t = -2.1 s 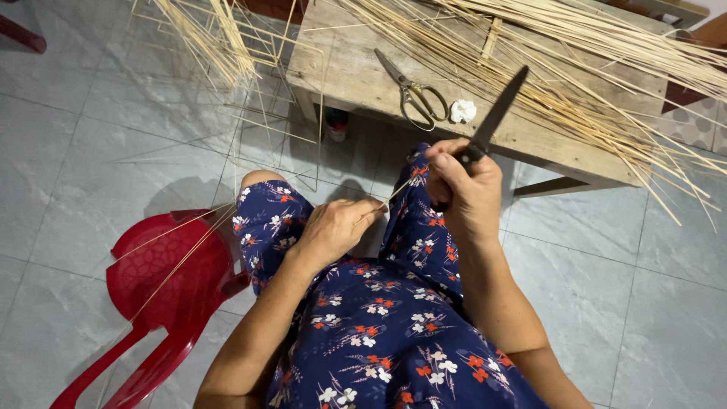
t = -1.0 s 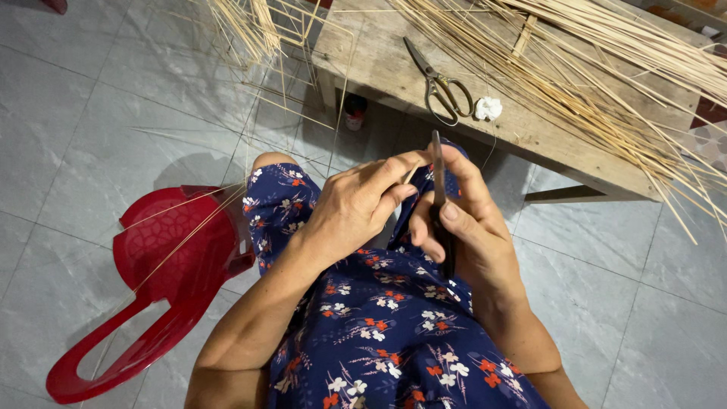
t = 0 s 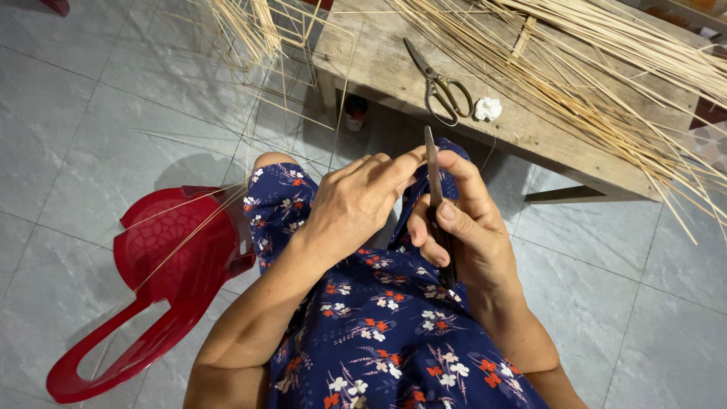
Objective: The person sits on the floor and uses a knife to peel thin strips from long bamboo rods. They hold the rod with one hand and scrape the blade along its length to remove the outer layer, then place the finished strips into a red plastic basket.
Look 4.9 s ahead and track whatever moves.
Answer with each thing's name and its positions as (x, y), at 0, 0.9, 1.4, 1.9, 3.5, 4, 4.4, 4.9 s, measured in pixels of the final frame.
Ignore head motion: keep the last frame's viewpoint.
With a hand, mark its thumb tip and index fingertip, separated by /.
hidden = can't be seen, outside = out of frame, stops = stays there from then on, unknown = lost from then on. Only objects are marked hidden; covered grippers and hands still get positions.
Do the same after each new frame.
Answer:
black-handled knife: (437, 202) (436, 201) (433, 197) (429, 189) (411, 170) (430, 162) (411, 171) (444, 156)
thin bamboo strip: (409, 178) (416, 170) (411, 166) (435, 146) (446, 96) (406, 121) (432, 83) (425, 105)
left hand: (403, 180)/(425, 144) (412, 181)/(421, 155) (408, 178)/(413, 158) (397, 174)/(406, 152) (493, 42)/(483, 10) (468, 77)/(463, 76) unknown
right hand: (445, 204)/(434, 156) (446, 201)/(436, 151) (440, 195)/(428, 150) (436, 183)/(421, 143) (409, 154)/(395, 130) (426, 137)/(415, 113) (408, 154)/(395, 133) (441, 128)/(431, 104)

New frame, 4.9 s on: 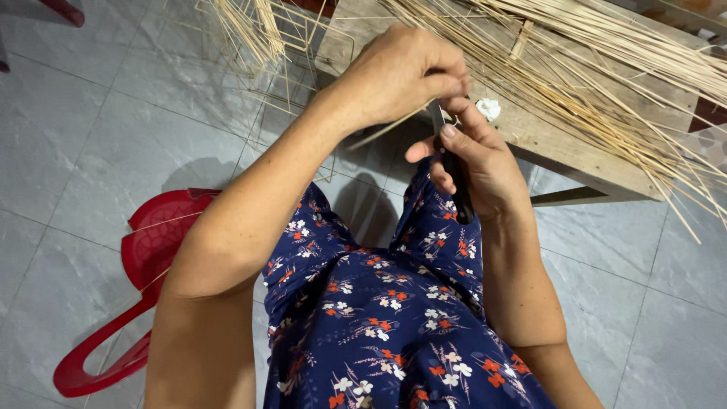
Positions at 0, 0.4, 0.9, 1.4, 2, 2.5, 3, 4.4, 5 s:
black-handled knife: (448, 153) (413, 165) (439, 156) (413, 171) (427, 163) (418, 174) (419, 172) (434, 168) (434, 170)
thin bamboo strip: (429, 102) (435, 72) (446, 66) (420, 58) (432, 71) (423, 80) (425, 80) (436, 110) (435, 109)
right hand: (445, 124)/(435, 101) (412, 148)/(400, 129) (436, 130)/(426, 110) (409, 155)/(396, 142) (422, 142)/(414, 134) (416, 156)/(407, 148) (416, 152)/(407, 146) (437, 151)/(423, 136) (435, 156)/(427, 140)

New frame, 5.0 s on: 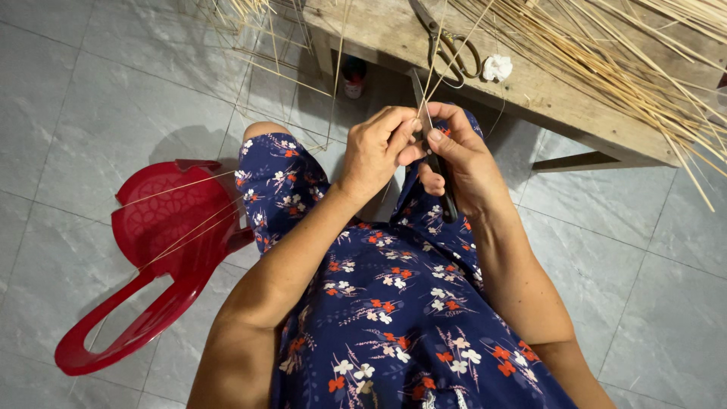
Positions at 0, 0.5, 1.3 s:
left hand: (413, 121)/(417, 115) (412, 131)/(416, 125) (412, 135)/(411, 128)

